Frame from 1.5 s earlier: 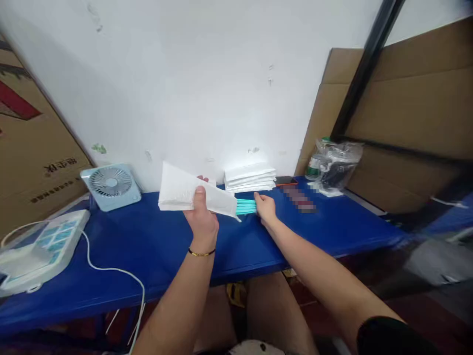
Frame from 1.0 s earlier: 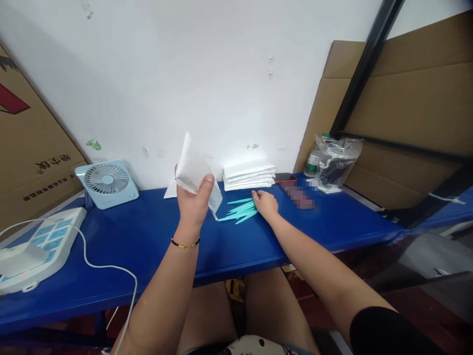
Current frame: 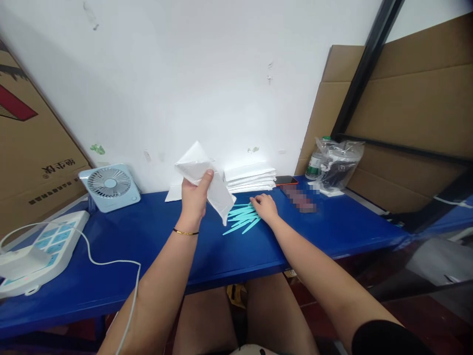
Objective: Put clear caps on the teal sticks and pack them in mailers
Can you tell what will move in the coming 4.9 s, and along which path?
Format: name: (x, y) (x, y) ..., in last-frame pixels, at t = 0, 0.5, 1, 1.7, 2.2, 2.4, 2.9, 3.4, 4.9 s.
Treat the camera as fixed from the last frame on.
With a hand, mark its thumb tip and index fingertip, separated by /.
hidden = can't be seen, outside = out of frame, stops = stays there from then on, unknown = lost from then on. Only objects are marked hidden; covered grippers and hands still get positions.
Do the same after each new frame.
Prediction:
white padded mailer: (206, 179) (172, 173) (165, 224) stops
teal stick: hidden (237, 206) (237, 206) (247, 211) (238, 206) (234, 206) (234, 205) (234, 205) hidden
left hand: (209, 169)/(204, 164) (186, 172)/(169, 163) (225, 227)/(219, 196) (239, 216)/(238, 215) (229, 205)/(231, 209) (227, 206)/(228, 208) (234, 210)/(233, 211) (230, 210)/(227, 210) (231, 206)/(229, 206)
right hand: (252, 198)/(253, 205) (251, 198)/(252, 205) (273, 224)/(266, 220) (256, 206)/(254, 204) (247, 204)/(247, 205) (254, 201)/(255, 202) (254, 207)/(256, 206) (248, 208)/(249, 207) (252, 204)/(253, 204)

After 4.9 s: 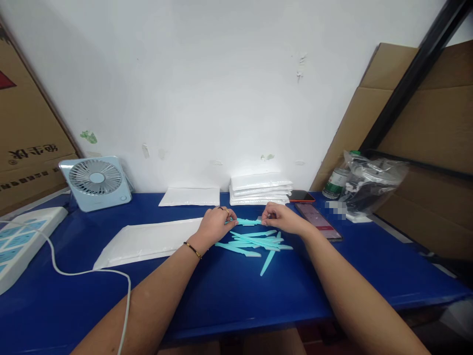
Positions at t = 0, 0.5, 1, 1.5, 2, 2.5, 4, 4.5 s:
teal stick: (268, 259) (268, 259) (268, 259) (268, 259) (268, 259) (268, 259) (269, 259) (266, 233)
left hand: (237, 222)/(235, 221) (234, 220)/(232, 223) (234, 223)/(235, 221) (244, 228)/(241, 231) (237, 225)/(238, 219) (244, 227)/(242, 228) (245, 228)/(243, 223) (251, 234)/(245, 239)
right hand: (263, 223)/(264, 223) (264, 223)/(266, 223) (271, 233)/(271, 230) (260, 226)/(262, 226) (276, 242)/(276, 236) (264, 227)/(266, 226) (280, 244)/(274, 238) (285, 232)/(285, 229)

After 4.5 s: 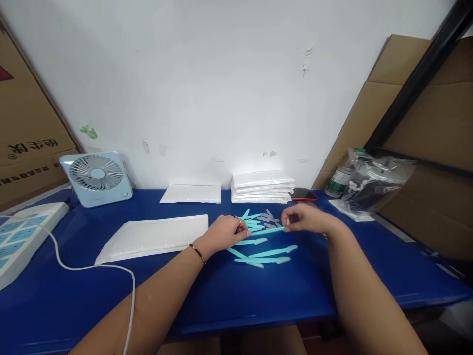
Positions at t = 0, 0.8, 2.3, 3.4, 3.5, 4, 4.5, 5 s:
teal stick: (268, 231) (255, 221) hidden hidden hidden hidden hidden hidden
teal stick: (242, 257) (242, 257) (242, 257) (242, 257) (242, 257) (242, 257) (248, 248) (243, 213)
teal stick: (271, 252) (271, 252) (264, 244) hidden hidden hidden hidden hidden
teal stick: (265, 260) (265, 260) (265, 260) (258, 245) (256, 238) (249, 223) hidden hidden
left hand: (252, 232)/(246, 237) (237, 221)/(236, 226) (248, 227)/(246, 223) (254, 239)/(249, 240) (251, 236)/(247, 239) (241, 223)/(238, 227) (248, 251)/(242, 250) (239, 213)/(239, 221)
right hand: (286, 231)/(286, 228) (269, 221)/(272, 216) (287, 247)/(283, 246) (273, 251)/(272, 248) (270, 241)/(269, 240) (270, 226)/(270, 225) (266, 230)/(264, 228) (273, 209)/(267, 206)

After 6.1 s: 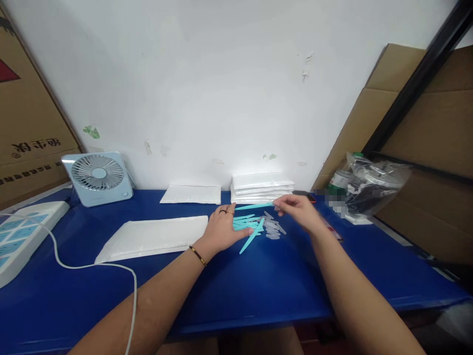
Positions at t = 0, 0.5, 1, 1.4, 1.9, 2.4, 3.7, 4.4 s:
teal stick: (253, 206) (241, 213) (239, 218) hidden hidden hidden hidden hidden
teal stick: hidden hidden (249, 236) (247, 221) (245, 219) (246, 218) hidden hidden
clear cap: (271, 204) (255, 213) (255, 221) hidden hidden hidden hidden hidden
clear cap: hidden hidden (265, 215) (268, 207) (259, 212) (256, 215) hidden hidden
left hand: (252, 230)/(237, 204) (245, 246)/(251, 237) (247, 239)/(250, 242) (240, 224)/(244, 223) (235, 220)/(240, 221) (236, 219)/(241, 220) (235, 216)/(233, 223) (238, 222)/(238, 216)
right hand: (275, 204)/(274, 205) (258, 215)/(256, 212) (271, 215)/(272, 217) (270, 210)/(270, 209) (264, 212)/(261, 211) (261, 216)/(258, 214) (267, 215)/(265, 214) (258, 220)/(255, 216)

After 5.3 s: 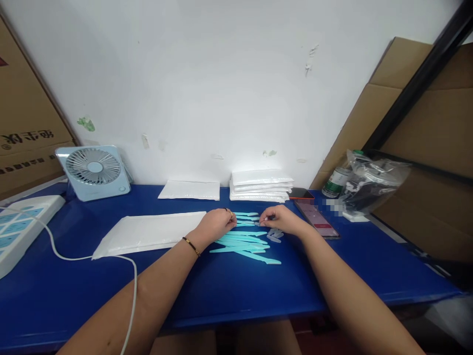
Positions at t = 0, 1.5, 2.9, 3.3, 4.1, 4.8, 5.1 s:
left hand: (234, 224)/(232, 228) (230, 224)/(228, 230) (232, 224)/(229, 228) (240, 236)/(238, 234) (241, 217)/(239, 221) (238, 217)/(237, 221) (241, 236)/(240, 231)
right hand: (262, 224)/(260, 226) (267, 227)/(268, 228) (258, 229)/(258, 229) (284, 231)/(285, 231) (270, 201)/(265, 200) (255, 216)/(252, 213) (276, 222)/(273, 221)

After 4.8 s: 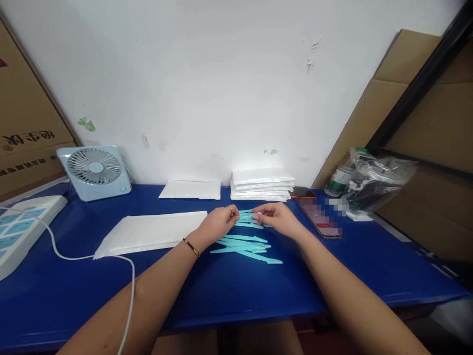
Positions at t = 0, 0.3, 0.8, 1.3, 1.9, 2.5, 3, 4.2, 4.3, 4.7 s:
clear cap: hidden (271, 219) (268, 219) (260, 225) hidden hidden hidden hidden hidden hidden
clear cap: hidden hidden hidden hidden (272, 220) (263, 215) (258, 211) hidden hidden hidden
left hand: (239, 217)/(237, 221) (241, 236)/(241, 230) (236, 227)/(235, 231) (237, 223)/(237, 227) (242, 251)/(238, 246) (239, 222)/(236, 223) (242, 224)/(241, 218) (238, 224)/(235, 230) (238, 220)/(234, 226) (239, 217)/(235, 221)
right hand: (256, 215)/(253, 212) (277, 222)/(275, 220) (269, 220)/(269, 222) (260, 225)/(258, 227) (276, 221)/(275, 223) (268, 217)/(265, 217) (263, 212)/(260, 210) (276, 210)/(279, 208) (277, 211)/(277, 208) (276, 202)/(280, 206)

